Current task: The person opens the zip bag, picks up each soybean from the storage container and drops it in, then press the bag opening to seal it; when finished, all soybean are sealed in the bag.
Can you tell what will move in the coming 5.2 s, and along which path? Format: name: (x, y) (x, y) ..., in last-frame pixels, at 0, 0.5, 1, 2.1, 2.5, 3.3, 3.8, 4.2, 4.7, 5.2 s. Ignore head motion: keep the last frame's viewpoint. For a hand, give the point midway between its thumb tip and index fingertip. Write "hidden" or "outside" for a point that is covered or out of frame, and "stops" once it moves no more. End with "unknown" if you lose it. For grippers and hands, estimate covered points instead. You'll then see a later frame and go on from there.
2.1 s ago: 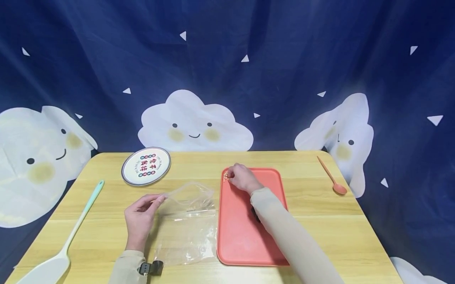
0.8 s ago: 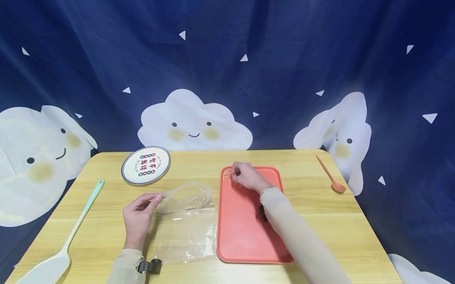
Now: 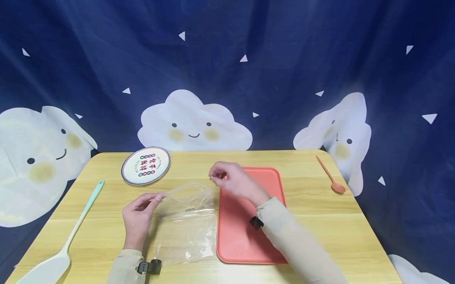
soybean: (210, 178) (188, 188) hidden hidden hidden hidden hidden hidden hidden hidden
soybean: hidden hidden hidden hidden hidden (236, 172) (239, 173) (228, 175) (205, 182) (187, 188)
right hand: (209, 179) (187, 191) (195, 184) (232, 175) (232, 173) (235, 174) (237, 174) (226, 177) (203, 183) (186, 190)

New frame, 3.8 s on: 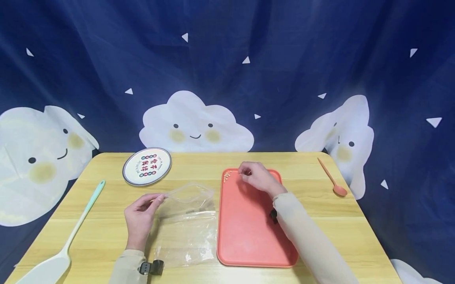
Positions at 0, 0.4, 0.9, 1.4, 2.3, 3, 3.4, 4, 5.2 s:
soybean: (240, 174) (230, 176) (206, 183) (189, 189) hidden hidden hidden hidden hidden
soybean: hidden hidden hidden hidden hidden hidden hidden (233, 176) (218, 182)
right hand: (238, 176) (228, 178) (204, 185) (187, 191) (230, 175) (228, 177) (227, 176) (232, 178) (216, 184)

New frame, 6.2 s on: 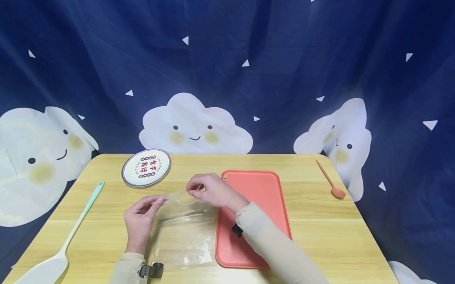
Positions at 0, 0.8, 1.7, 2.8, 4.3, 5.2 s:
soybean: hidden hidden hidden (232, 181) (187, 189) hidden
right hand: (186, 193) (225, 182) (224, 182) (232, 183) (186, 191) (217, 182)

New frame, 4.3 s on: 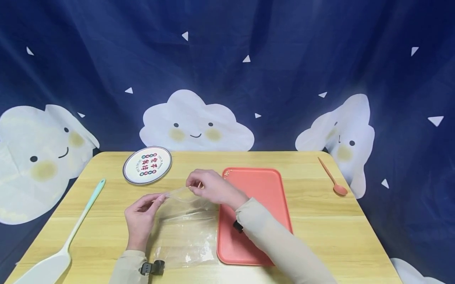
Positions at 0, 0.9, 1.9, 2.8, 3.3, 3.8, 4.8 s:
soybean: hidden hidden hidden hidden (228, 180) (233, 177) (189, 187)
right hand: (187, 189) (218, 180) (224, 183) (223, 184) (228, 182) (230, 179) (187, 189)

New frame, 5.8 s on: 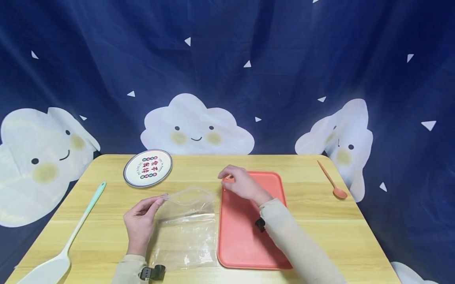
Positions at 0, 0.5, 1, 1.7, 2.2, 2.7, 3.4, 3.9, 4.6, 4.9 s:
soybean: hidden hidden hidden (229, 187) (231, 183) (215, 182) (189, 188) hidden hidden hidden
right hand: (218, 182) (224, 191) (223, 191) (228, 189) (230, 185) (215, 183) (188, 190) (191, 191) (230, 176) (230, 180)

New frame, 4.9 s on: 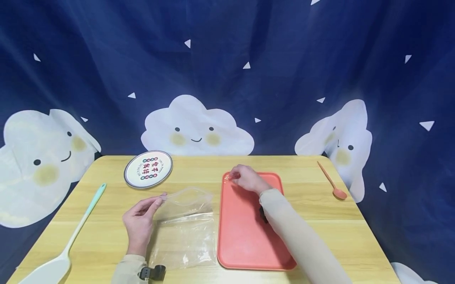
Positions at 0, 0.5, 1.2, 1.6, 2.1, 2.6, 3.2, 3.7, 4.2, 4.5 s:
soybean: hidden hidden (232, 176) (234, 177) (226, 180) (196, 187) hidden hidden hidden hidden
right hand: (229, 180) (227, 180) (230, 179) (233, 178) (223, 181) (195, 189) (188, 195) (219, 180) (227, 183) (227, 181)

